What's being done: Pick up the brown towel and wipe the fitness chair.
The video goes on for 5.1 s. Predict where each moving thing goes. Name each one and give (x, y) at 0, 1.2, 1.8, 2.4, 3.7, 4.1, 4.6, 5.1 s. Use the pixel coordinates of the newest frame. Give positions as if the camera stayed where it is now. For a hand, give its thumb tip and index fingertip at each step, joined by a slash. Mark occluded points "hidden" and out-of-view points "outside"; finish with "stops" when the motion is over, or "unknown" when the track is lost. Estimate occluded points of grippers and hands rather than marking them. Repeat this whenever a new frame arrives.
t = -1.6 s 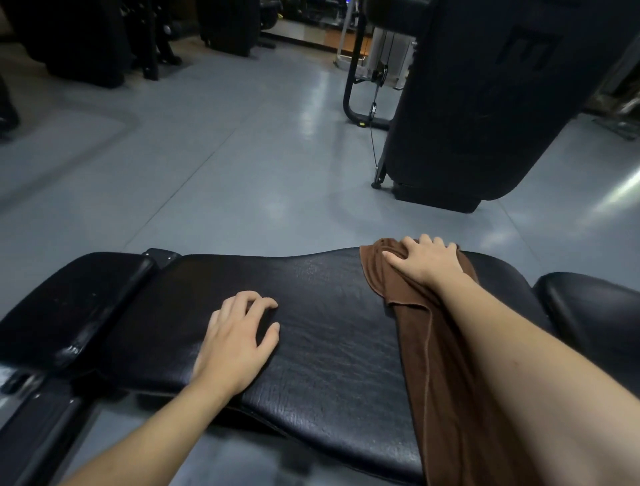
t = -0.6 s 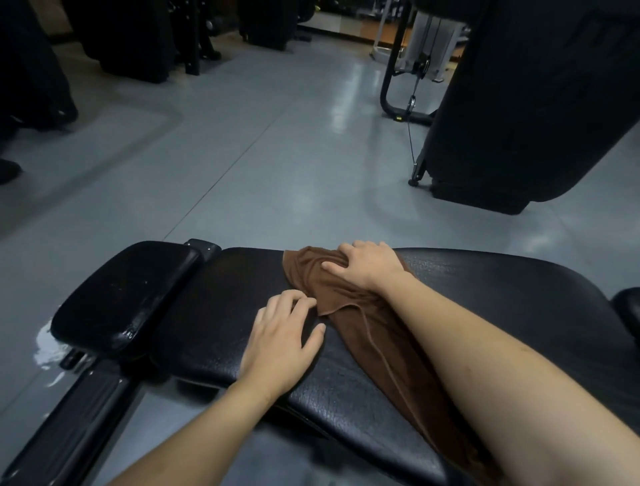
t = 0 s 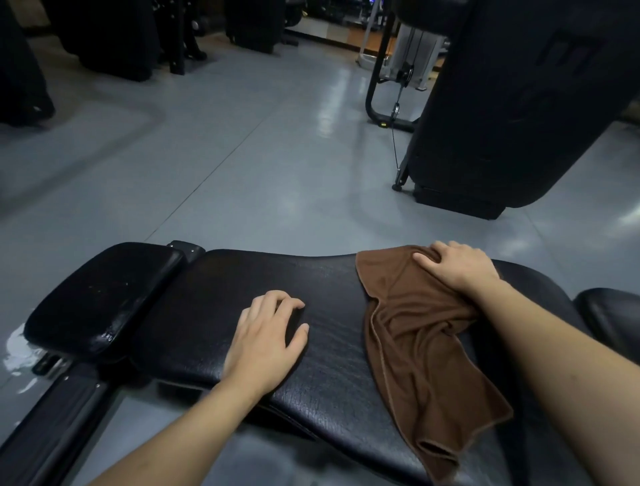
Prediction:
brown towel: (425, 346) (303, 309) (255, 294) (300, 318) (231, 348) (223, 356) (229, 357) (204, 352)
left hand: (303, 325)/(300, 308) (283, 326)/(283, 308) (249, 320)/(245, 306) (249, 317)/(244, 305) (133, 350)/(133, 343) (226, 352)/(199, 324) (188, 347)/(162, 344) (209, 354)/(185, 325)
right hand: (416, 254)/(433, 257) (251, 260)/(275, 256) (202, 264)/(229, 249) (252, 257)/(276, 256) (145, 380)/(133, 358) (224, 332)/(227, 298) (270, 308)/(276, 285) (206, 320)/(212, 295)

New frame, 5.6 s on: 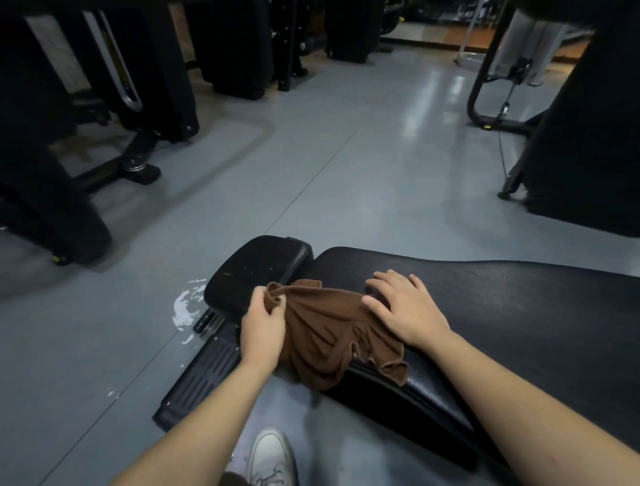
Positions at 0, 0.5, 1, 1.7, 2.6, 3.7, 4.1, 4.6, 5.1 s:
brown towel: (328, 331) (195, 297) (248, 284) (253, 272) (256, 264) (262, 268) (255, 271) (246, 282) (262, 276)
left hand: (279, 297)/(278, 302) (170, 215)/(168, 217) (260, 249)/(254, 239) (253, 280)/(263, 265) (276, 248)/(276, 238) (288, 248)/(291, 238) (270, 252)/(266, 245) (256, 285)/(251, 269) (272, 313)/(285, 289)
right hand: (366, 296)/(368, 281) (342, 309)/(354, 282) (338, 310)/(349, 280) (336, 314)/(353, 291) (335, 312)/(348, 284) (335, 311)/(347, 282) stops

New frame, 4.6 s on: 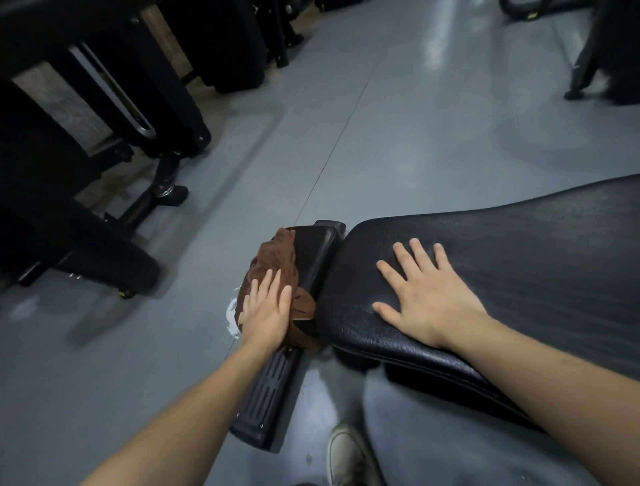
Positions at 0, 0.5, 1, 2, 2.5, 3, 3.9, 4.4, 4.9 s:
brown towel: (275, 286) (287, 276) (286, 283) (290, 271) (289, 278) (284, 280) (280, 286) (263, 285) (253, 297)
left hand: (284, 286)/(277, 270) (308, 314)/(317, 283) (303, 326)/(313, 301) (312, 308)/(320, 295) (286, 337)/(305, 305) (265, 334)/(277, 288) (296, 341)/(302, 292) (266, 320)/(257, 282) (258, 266)/(263, 261)

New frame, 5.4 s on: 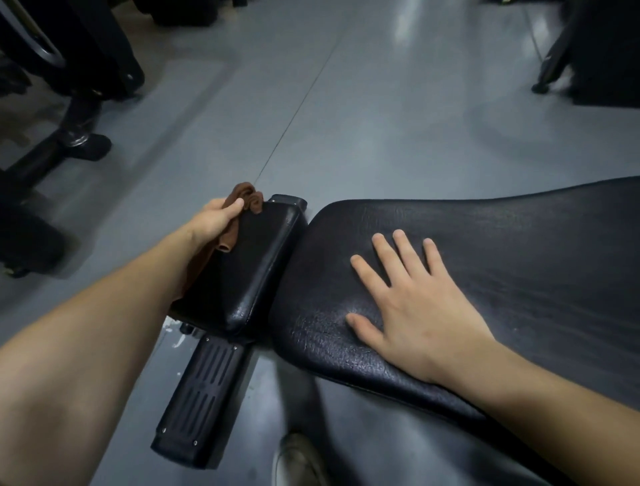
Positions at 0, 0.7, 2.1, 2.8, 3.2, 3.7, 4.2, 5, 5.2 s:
brown towel: (226, 233) (269, 216) (238, 240) (183, 286) (202, 272) (232, 251) (220, 269) (263, 458) outside
left hand: (244, 203)/(250, 210) (306, 203)/(297, 210) (229, 274)/(248, 252) (201, 235)/(204, 228) (232, 266)/(230, 250) (286, 255)/(293, 233) (265, 326)/(278, 314) (292, 322)/(325, 347) unknown
right hand: (351, 314)/(364, 262) (351, 314)/(364, 262) (350, 312)/(359, 253) (350, 313)/(358, 256) (351, 314)/(360, 258) (352, 312)/(362, 260) (351, 313)/(356, 252) outside/(299, 317) outside/(308, 399)

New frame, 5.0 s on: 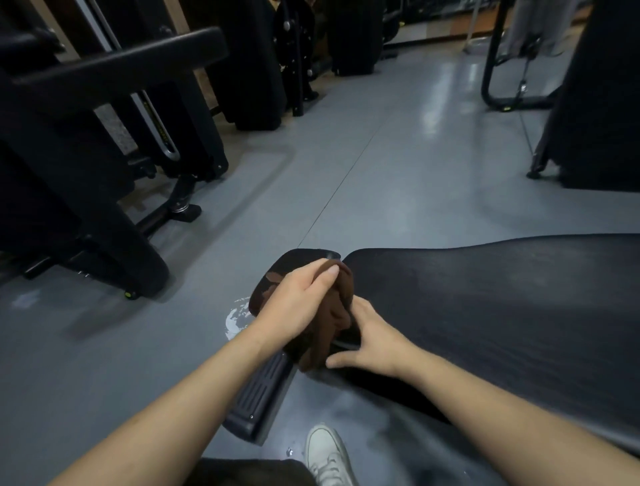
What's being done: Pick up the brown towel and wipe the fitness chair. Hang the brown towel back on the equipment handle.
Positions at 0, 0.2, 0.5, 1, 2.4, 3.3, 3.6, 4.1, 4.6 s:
brown towel: (322, 313) (359, 315) (424, 328) (534, 366) outside hidden hidden hidden hidden
left hand: (334, 266)/(344, 280) (382, 268)/(397, 279) (417, 282)/(426, 271) (527, 333)/(576, 368) unknown
right hand: (324, 364)/(334, 293) (326, 343)/(337, 307) (424, 326)/(412, 312) (638, 427)/(582, 353) unknown

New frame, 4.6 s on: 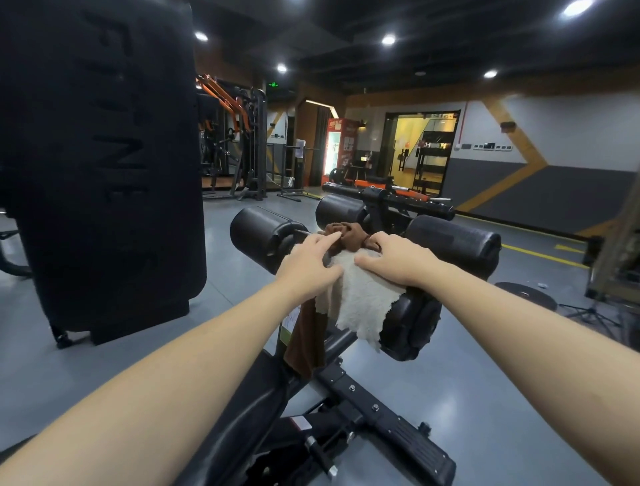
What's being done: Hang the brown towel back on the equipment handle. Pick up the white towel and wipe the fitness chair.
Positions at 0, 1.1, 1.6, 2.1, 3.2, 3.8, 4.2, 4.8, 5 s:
white towel with scalloped edges: (360, 296) (164, 478) outside outside (165, 481) (154, 483) (142, 471) (140, 443) (144, 455)
left hand: (341, 264)/(338, 228) (201, 398)/(197, 392) outside outside (129, 454)/(137, 406) outside outside stops
right hand: (353, 256)/(370, 241) (203, 419)/(192, 377) outside/(111, 471) outside (196, 400)/(192, 391) outside/(137, 449) outside/(124, 439) (107, 452)/(122, 414) (112, 470)/(125, 427)

